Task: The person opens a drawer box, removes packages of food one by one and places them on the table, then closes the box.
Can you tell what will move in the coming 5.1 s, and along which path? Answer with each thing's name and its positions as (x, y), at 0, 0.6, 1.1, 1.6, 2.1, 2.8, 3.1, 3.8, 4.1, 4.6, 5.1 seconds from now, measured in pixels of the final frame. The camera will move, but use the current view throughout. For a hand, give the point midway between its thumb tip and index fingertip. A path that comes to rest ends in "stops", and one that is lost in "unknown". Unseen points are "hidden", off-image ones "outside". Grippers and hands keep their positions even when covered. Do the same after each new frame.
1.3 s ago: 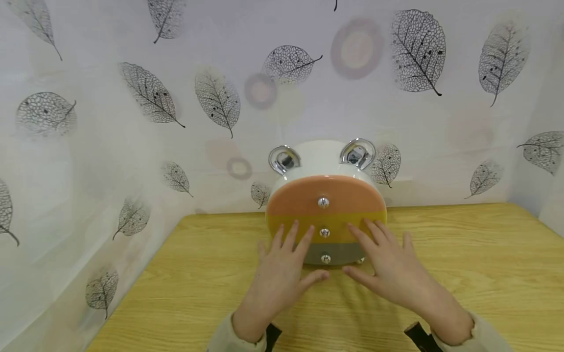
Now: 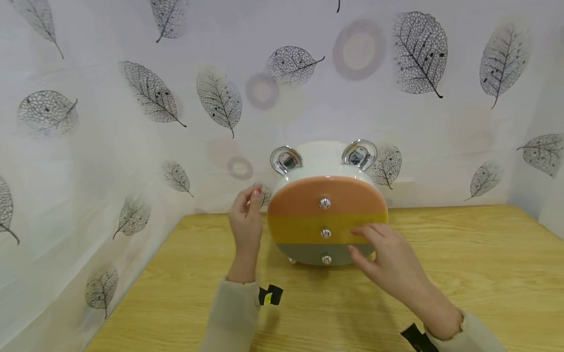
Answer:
orange drawer: (326, 198) (326, 198) (326, 198) (326, 198) (326, 198) (325, 196) (326, 196) (326, 197) (326, 200) (326, 207) (328, 220)
right hand: (350, 241) (351, 237) (342, 204) (328, 199) (318, 205) (319, 204) (319, 203) (319, 204) (321, 207) (325, 217) (327, 231)

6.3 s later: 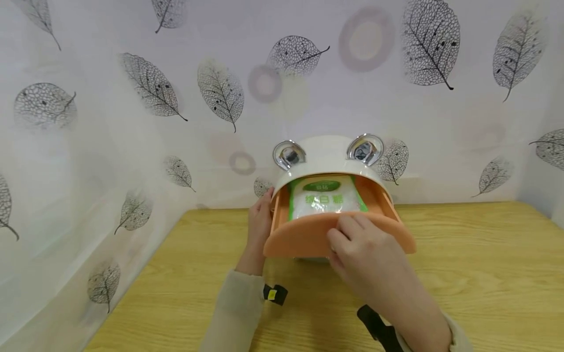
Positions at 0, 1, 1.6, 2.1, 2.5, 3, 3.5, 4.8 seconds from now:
right hand: (337, 251) (336, 260) (361, 232) (364, 213) (362, 204) (366, 221) (367, 224) (349, 211)

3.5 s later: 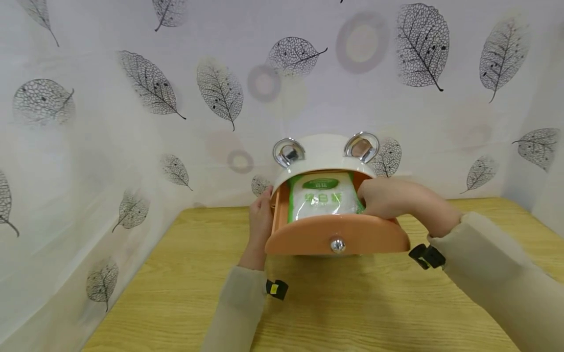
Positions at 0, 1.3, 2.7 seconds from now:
right hand: (365, 218) (348, 206) unknown

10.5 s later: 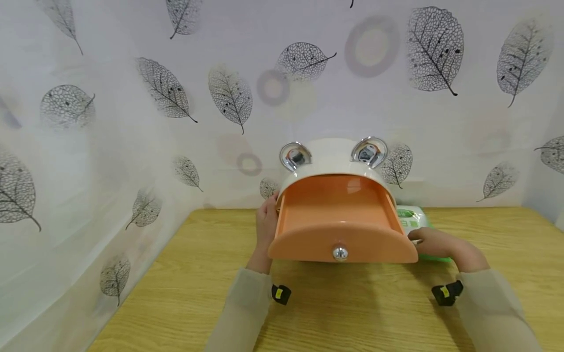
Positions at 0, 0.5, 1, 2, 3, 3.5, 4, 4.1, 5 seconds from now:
orange drawer: (340, 233) (340, 233) (340, 233) (340, 233) (336, 223) (336, 214) (335, 201) (335, 199) (334, 193)

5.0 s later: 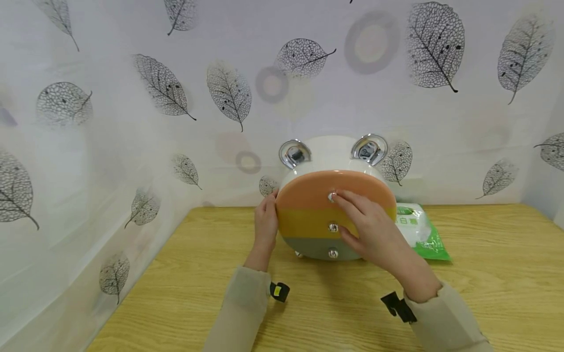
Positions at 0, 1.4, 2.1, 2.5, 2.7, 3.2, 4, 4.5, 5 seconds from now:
yellow drawer: (333, 224) (333, 223) (335, 227) (338, 235) (339, 240) (341, 249) stops
right hand: (334, 213) (329, 235) (333, 239) (334, 248) (335, 256) (337, 267) (337, 272) (341, 231) (338, 228)

